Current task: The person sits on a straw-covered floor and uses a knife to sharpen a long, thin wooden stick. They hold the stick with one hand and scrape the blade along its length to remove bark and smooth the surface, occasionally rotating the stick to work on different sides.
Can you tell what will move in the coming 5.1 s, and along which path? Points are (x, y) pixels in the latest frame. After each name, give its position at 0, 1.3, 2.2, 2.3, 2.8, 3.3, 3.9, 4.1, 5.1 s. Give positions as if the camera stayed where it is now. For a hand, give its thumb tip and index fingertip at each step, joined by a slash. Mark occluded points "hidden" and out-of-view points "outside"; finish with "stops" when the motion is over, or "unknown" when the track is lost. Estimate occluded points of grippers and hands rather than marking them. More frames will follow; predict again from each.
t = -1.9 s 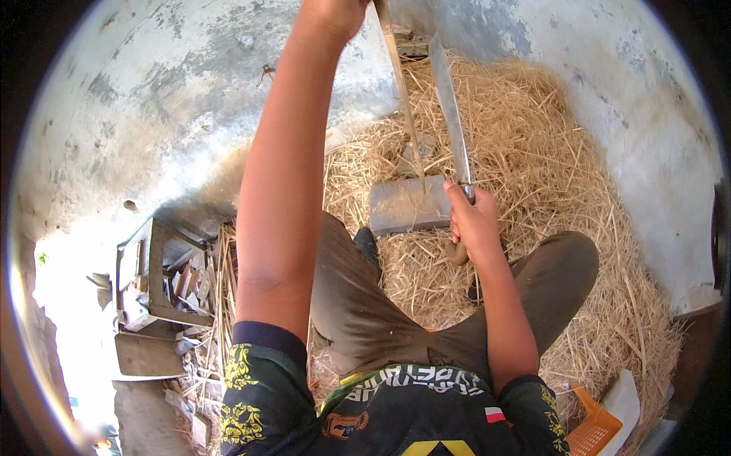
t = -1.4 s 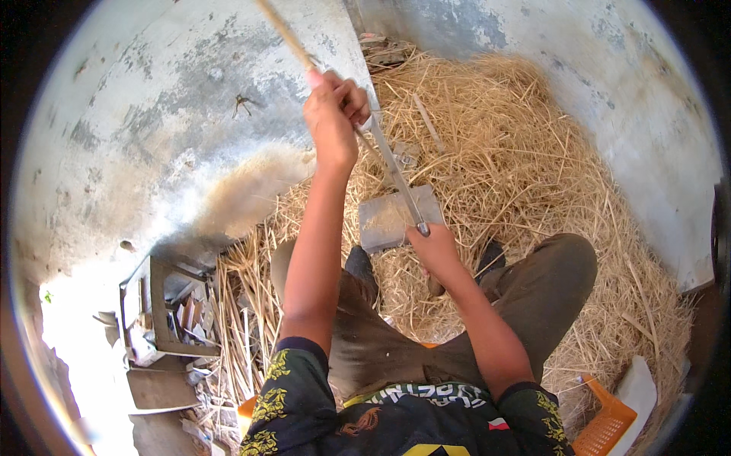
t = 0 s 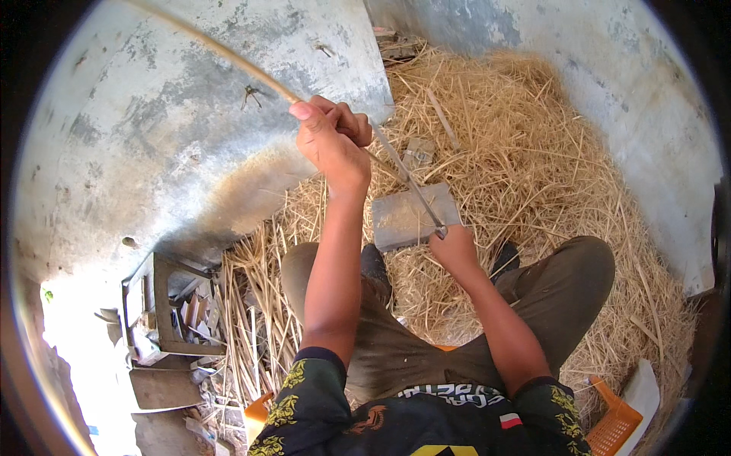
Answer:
long thin wooden stick: (372, 156) (355, 155) (371, 165) (375, 168) (382, 168) (378, 166) (358, 157) (339, 157) (355, 145)
long steel knife: (415, 189) (436, 182) (407, 205) (414, 217) (415, 219) (417, 225) (410, 221) (396, 196) (420, 228)
left hand: (284, 107)/(332, 128) (270, 97)/(311, 123) (285, 100)/(322, 127) (293, 100)/(329, 129) (303, 95)/(337, 127) (296, 96)/(331, 126) (268, 98)/(304, 123) (248, 105)/(285, 128) (282, 91)/(327, 109)
right hand: (434, 232)/(440, 241) (438, 227)/(444, 235) (421, 244)/(429, 250) (428, 249)/(436, 255) (426, 256)/(435, 260) (429, 268)/(437, 269) (416, 255)/(423, 264) (410, 243)/(418, 249) (428, 265)/(442, 266)

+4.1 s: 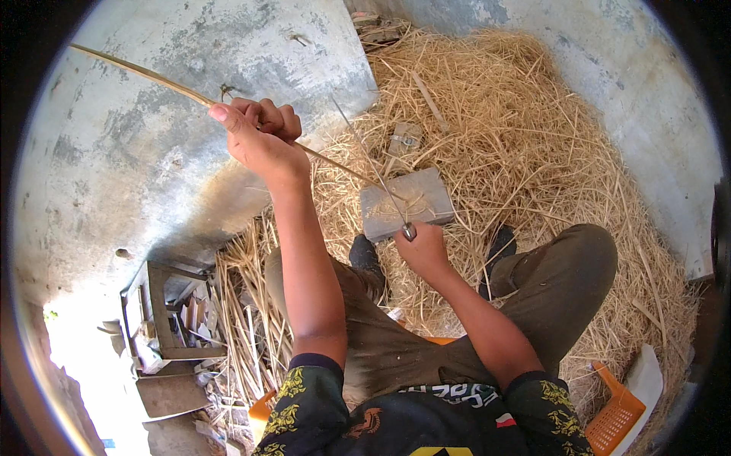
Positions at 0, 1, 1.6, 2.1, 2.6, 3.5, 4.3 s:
long thin wooden stick: (311, 153) (324, 139) (329, 139) (320, 148) (323, 149) stops
long steel knife: (384, 186) (412, 216) (410, 213) (402, 192) (411, 204) (427, 214) (419, 210)
left hand: (207, 109)/(252, 127) (237, 91)/(292, 102) (246, 84)/(308, 67) (217, 99)/(266, 119) (223, 98)/(275, 121) (210, 106)/(260, 119) (213, 101)/(255, 117)
right hand: (401, 234)/(409, 240) (422, 254)/(437, 255) (422, 255)/(435, 258) (420, 234)/(429, 241) (427, 240)/(435, 245) (437, 249)/(444, 255) (430, 246)/(437, 249)

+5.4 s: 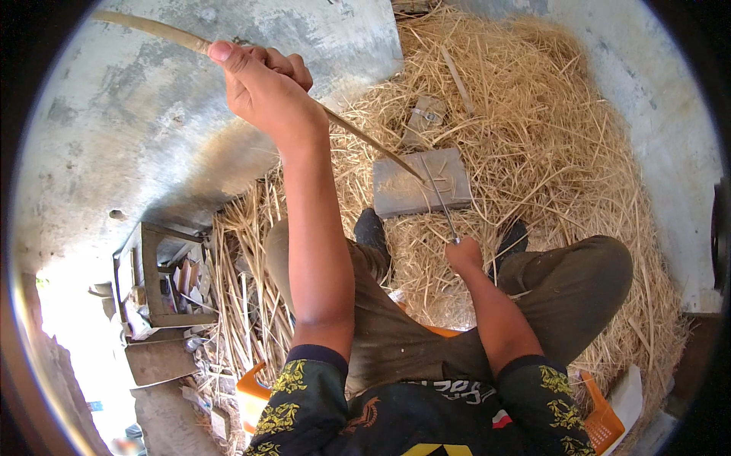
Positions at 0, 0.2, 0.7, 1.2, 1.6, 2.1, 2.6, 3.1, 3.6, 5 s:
long thin wooden stick: (336, 119) (326, 118) (335, 111) (348, 126) (352, 139) (333, 154) (360, 162) (330, 150) (366, 161) (323, 155)
long steel knife: (441, 202) (441, 193) (435, 193) (419, 172) (393, 146) (363, 154) (386, 149) (380, 158) (381, 152) (352, 149)
left hand: (207, 52)/(260, 74) (201, 58)/(252, 75) (211, 43)/(268, 66) (217, 53)/(276, 72) (211, 79)/(273, 93) (196, 110)/(258, 118) (215, 105)/(283, 111) (186, 122)/(248, 123) (225, 107)/(291, 112) (169, 121)/(234, 123)
right hand: (451, 244)/(457, 251) (446, 235)/(453, 243) (444, 236)/(450, 242) (426, 214)/(433, 223) (408, 207)/(417, 217) (392, 204)/(403, 209) (404, 210)/(413, 222) (400, 215)/(409, 219) (405, 210)/(415, 212) (391, 215)/(402, 220)

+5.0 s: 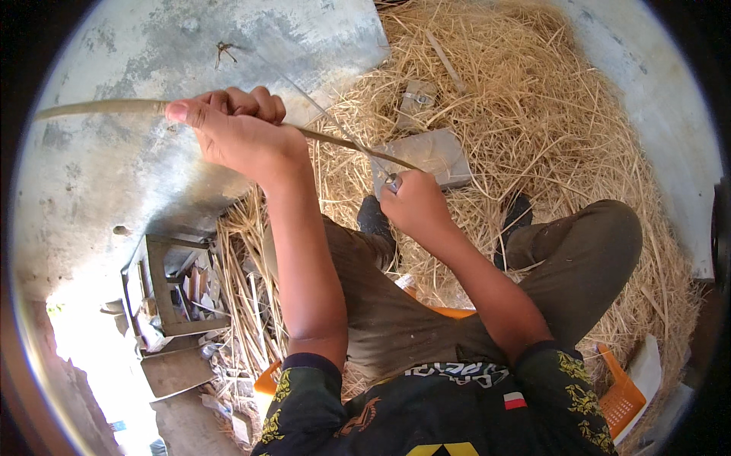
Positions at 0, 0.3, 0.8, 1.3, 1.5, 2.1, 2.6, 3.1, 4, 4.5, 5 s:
long thin wooden stick: (315, 136) (323, 139) (329, 137) (318, 123) (314, 126) (328, 133) (346, 127) (327, 129) (315, 128) (347, 140) (327, 131)
long steel knife: (348, 135) (372, 149) (402, 157) (391, 139) (371, 135) (379, 139) (414, 155) (398, 151) (402, 162) (405, 143) (415, 172)
left hand: (162, 117)/(226, 114) (165, 117)/(233, 114) (171, 109)/(240, 110) (165, 102)/(247, 100) (164, 103)/(245, 100) (159, 121)/(245, 109) (175, 102)/(265, 103) (167, 117)/(252, 113) (165, 120)/(246, 114) (178, 108)/(268, 116) (167, 124)/(240, 121)
right hand: (393, 196)/(405, 200) (401, 193)/(414, 198) (421, 207)/(427, 211) (411, 192)/(422, 201) (404, 193)/(418, 204) (405, 203)/(414, 210) (422, 202)/(430, 207) (414, 199)/(424, 200) (417, 198)/(426, 203) (421, 201)/(429, 208) (423, 204)/(432, 208)

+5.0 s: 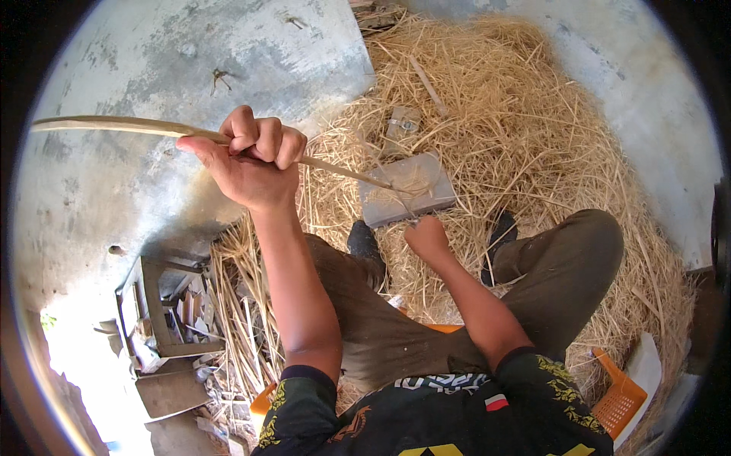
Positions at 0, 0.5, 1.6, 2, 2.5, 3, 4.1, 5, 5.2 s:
long thin wooden stick: (313, 163) (304, 161) (307, 160) (310, 158) (306, 158) (300, 157) (332, 180) (208, 82) (204, 79)
long steel knife: (397, 196) (386, 186) (385, 188) (407, 197) (401, 197) (393, 144) (410, 156) (399, 173) (388, 166)
left hand: (172, 155)/(237, 154) (166, 158)/(230, 153) (166, 157)/(238, 148) (170, 146)/(242, 142) (168, 147)/(239, 144) (170, 144)/(239, 137) (205, 99)/(272, 107) (223, 92)/(279, 104) (217, 86)/(274, 102)
right hand: (406, 226)/(415, 230) (401, 224)/(410, 228) (398, 219)/(407, 222) (419, 239)/(427, 243) (413, 230)/(419, 233) (405, 200)/(414, 211) (410, 221)/(417, 226) (414, 214)/(422, 219) (406, 212)/(416, 219)

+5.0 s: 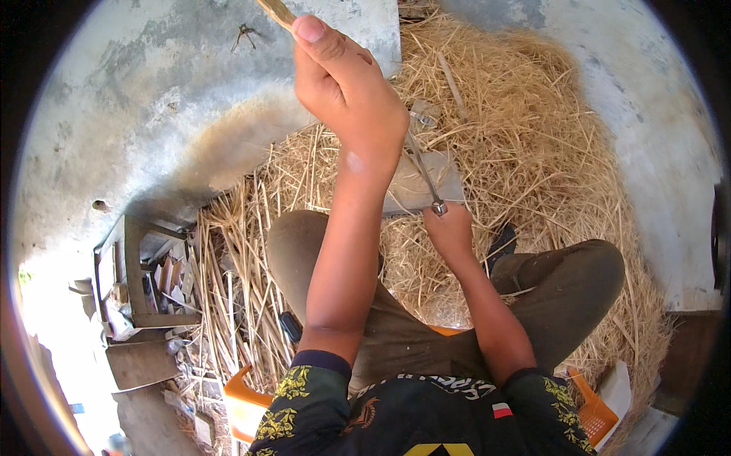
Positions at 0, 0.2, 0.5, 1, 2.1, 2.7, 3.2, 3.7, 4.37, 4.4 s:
long thin wooden stick: (278, 11) (277, 5) hidden hidden (419, 157) (420, 130) (342, 50) (340, 71) (348, 137) (347, 138)
long steel knife: (421, 168) (414, 159) (425, 201) (429, 188) (438, 208) (422, 150) (423, 166) (412, 158) (380, 151) (375, 148)
left hand: (300, 25)/(350, 64) (299, 15)/(347, 59) (359, 11)/(386, 53) (328, 5)/(374, 42) (314, 14)/(370, 53) (259, 38)/(351, 84) (276, 55)/(370, 108) (268, 68)/(359, 117) (200, 90)/(280, 109) (199, 90)/(280, 108)
right hand: (429, 212)/(436, 218) (424, 209)/(432, 218) (432, 229)/(438, 233) (432, 226)/(437, 235) (436, 237)/(440, 244) (424, 205)/(428, 218) (419, 212)/(423, 224) (419, 220)/(425, 228) (401, 215)/(409, 222) (398, 214)/(407, 220)

